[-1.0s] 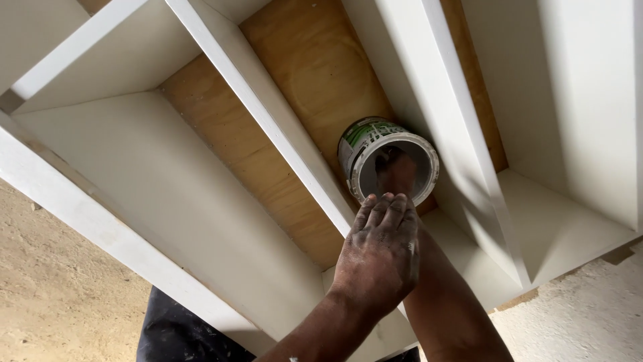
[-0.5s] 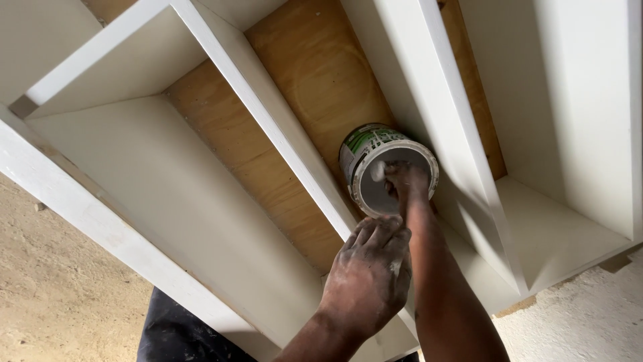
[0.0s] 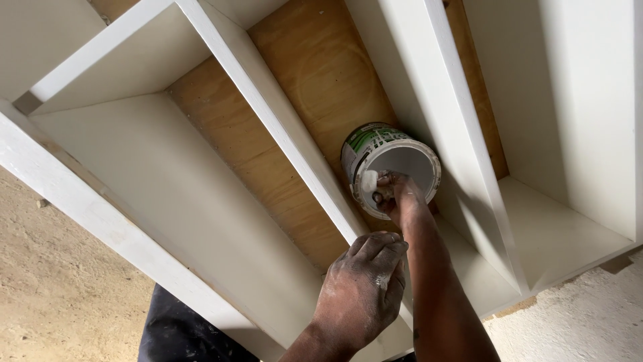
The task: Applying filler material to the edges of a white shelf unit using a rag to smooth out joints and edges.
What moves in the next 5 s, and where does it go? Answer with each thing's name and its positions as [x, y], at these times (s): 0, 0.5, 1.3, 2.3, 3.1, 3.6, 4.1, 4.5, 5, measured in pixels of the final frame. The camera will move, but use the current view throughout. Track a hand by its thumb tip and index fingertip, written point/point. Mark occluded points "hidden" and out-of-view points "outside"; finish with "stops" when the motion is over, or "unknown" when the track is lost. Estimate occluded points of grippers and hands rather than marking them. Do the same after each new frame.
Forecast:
small white wadded rag: [373, 182] [377, 182] [199, 82] [61, 69] [58, 98] outside outside [168, 8] [121, 36]
left hand: [398, 265]/[407, 247] [367, 265]/[375, 250] [208, 161]/[210, 142] [163, 159]/[186, 164] [197, 159]/[194, 165] [272, 113]/[295, 87] [269, 113]/[296, 95] [195, 146]/[204, 137] [175, 159]/[178, 157]
right hand: [379, 185]/[382, 179] [389, 179]/[393, 180] [203, 97]/[210, 65] [71, 87]/[50, 66] [75, 99]/[59, 83] outside outside [165, 17]/[169, 14] [129, 48]/[121, 40]

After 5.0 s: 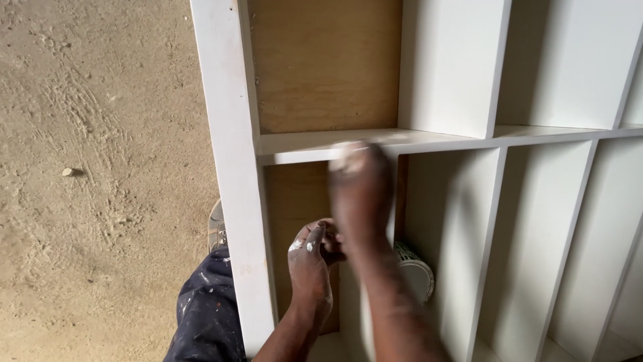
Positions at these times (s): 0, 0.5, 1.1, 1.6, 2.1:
small white wadded rag: [348, 156] [339, 171] [403, 196] [404, 254] [437, 316]
left hand: [322, 232]/[330, 234] [317, 229]/[332, 227] [342, 236]/[355, 234] [354, 247]/[366, 249] [435, 329]/[434, 328]
right hand: [346, 163]/[347, 158] [339, 174]/[343, 166] [396, 196]/[408, 190] [400, 250]/[406, 256] [439, 323]/[437, 316]

